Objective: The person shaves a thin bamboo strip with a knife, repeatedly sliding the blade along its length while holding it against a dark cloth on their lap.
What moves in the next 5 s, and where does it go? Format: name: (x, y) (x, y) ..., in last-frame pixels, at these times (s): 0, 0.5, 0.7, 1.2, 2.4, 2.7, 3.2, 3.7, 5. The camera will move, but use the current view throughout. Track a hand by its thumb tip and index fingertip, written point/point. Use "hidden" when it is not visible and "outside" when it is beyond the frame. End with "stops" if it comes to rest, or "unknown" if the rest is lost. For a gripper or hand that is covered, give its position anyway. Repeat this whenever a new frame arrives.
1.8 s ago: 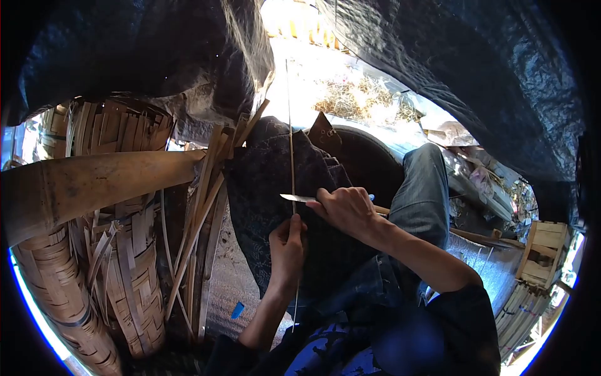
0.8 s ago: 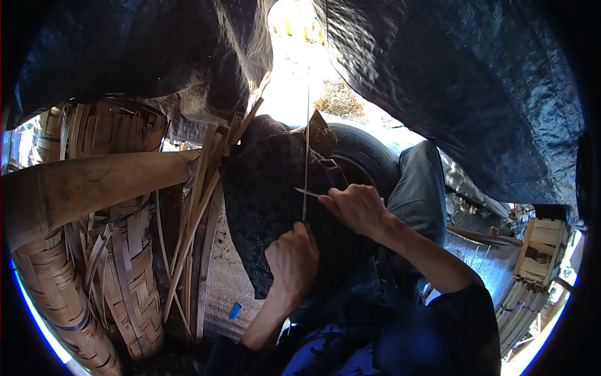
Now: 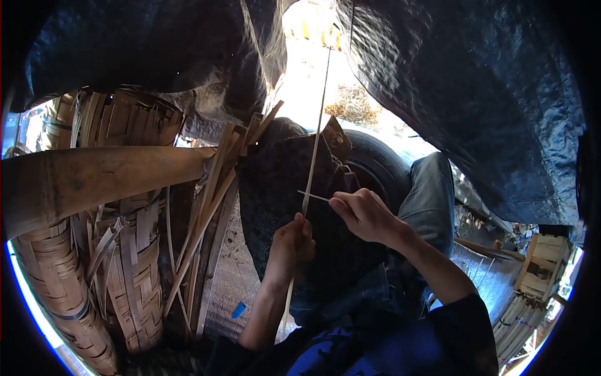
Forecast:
small knife with blue handle: (325, 199) (317, 195) (317, 195) (323, 200) (322, 202) (322, 180) (341, 170) (324, 206) (326, 194)
left hand: (296, 212)/(308, 231) (292, 218)/(303, 230) (288, 215)/(300, 230) (296, 214)/(311, 238) (298, 219)/(312, 219) (296, 228)/(310, 227) (308, 219)/(315, 223) (307, 225)/(311, 227) (314, 228)/(310, 229)
right hand: (331, 200)/(345, 211) (320, 197)/(337, 202) (320, 196)/(337, 199) (326, 203)/(339, 212) (323, 206)/(338, 210) (324, 181)/(336, 186) (340, 174)/(350, 185) (325, 208)/(346, 213) (329, 196)/(348, 205)

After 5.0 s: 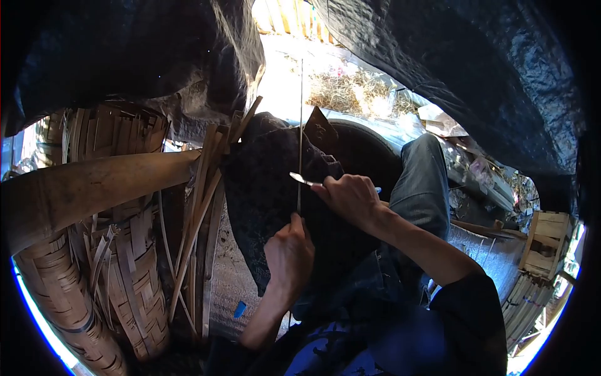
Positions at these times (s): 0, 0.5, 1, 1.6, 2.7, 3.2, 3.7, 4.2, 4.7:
small knife with blue handle: (313, 184) (320, 162) (305, 205) (309, 180) (304, 165) (323, 126) (309, 204) (311, 206) (320, 128)
left hand: (302, 220)/(298, 222) (286, 217)/(293, 217) (292, 219)/(291, 220) (295, 227)/(301, 229) (284, 227)/(298, 226) (289, 229)/(296, 230) (296, 223)/(295, 225) (298, 227)/(300, 225) (295, 239)/(302, 238)
right hand: (315, 186)/(336, 194) (316, 167)/(325, 175) (306, 207)/(332, 211) (311, 184)/(332, 191) (304, 166)/(324, 175) (325, 125)/(336, 143) (309, 206)/(331, 210) (312, 210)/(330, 214) (320, 128)/(331, 141)

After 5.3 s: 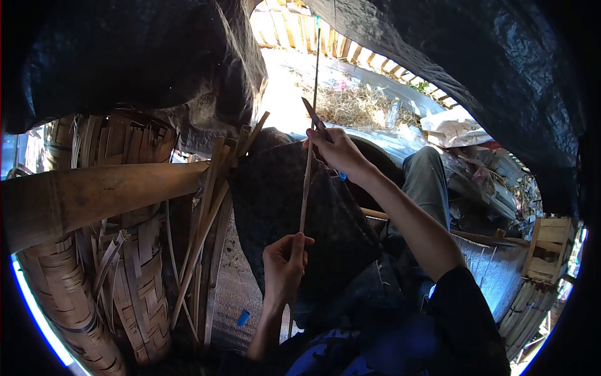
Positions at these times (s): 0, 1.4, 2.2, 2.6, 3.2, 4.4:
thin bamboo strip: (305, 196) (307, 202) (296, 196) (291, 199) (293, 201) (295, 208)
small knife with blue handle: (319, 126) (318, 196) (318, 211) (308, 217) (318, 173) (315, 150)
left hand: (302, 235)/(312, 241) (309, 230)/(307, 242) (291, 224)/(303, 235) (286, 224)/(299, 234) (289, 231)/(304, 244) (293, 247)/(305, 260)
right hand: (310, 131)/(313, 149) (314, 199)/(337, 201) (323, 212)/(337, 221) (308, 221)/(328, 223) (321, 176)/(335, 185) (300, 153)/(299, 169)

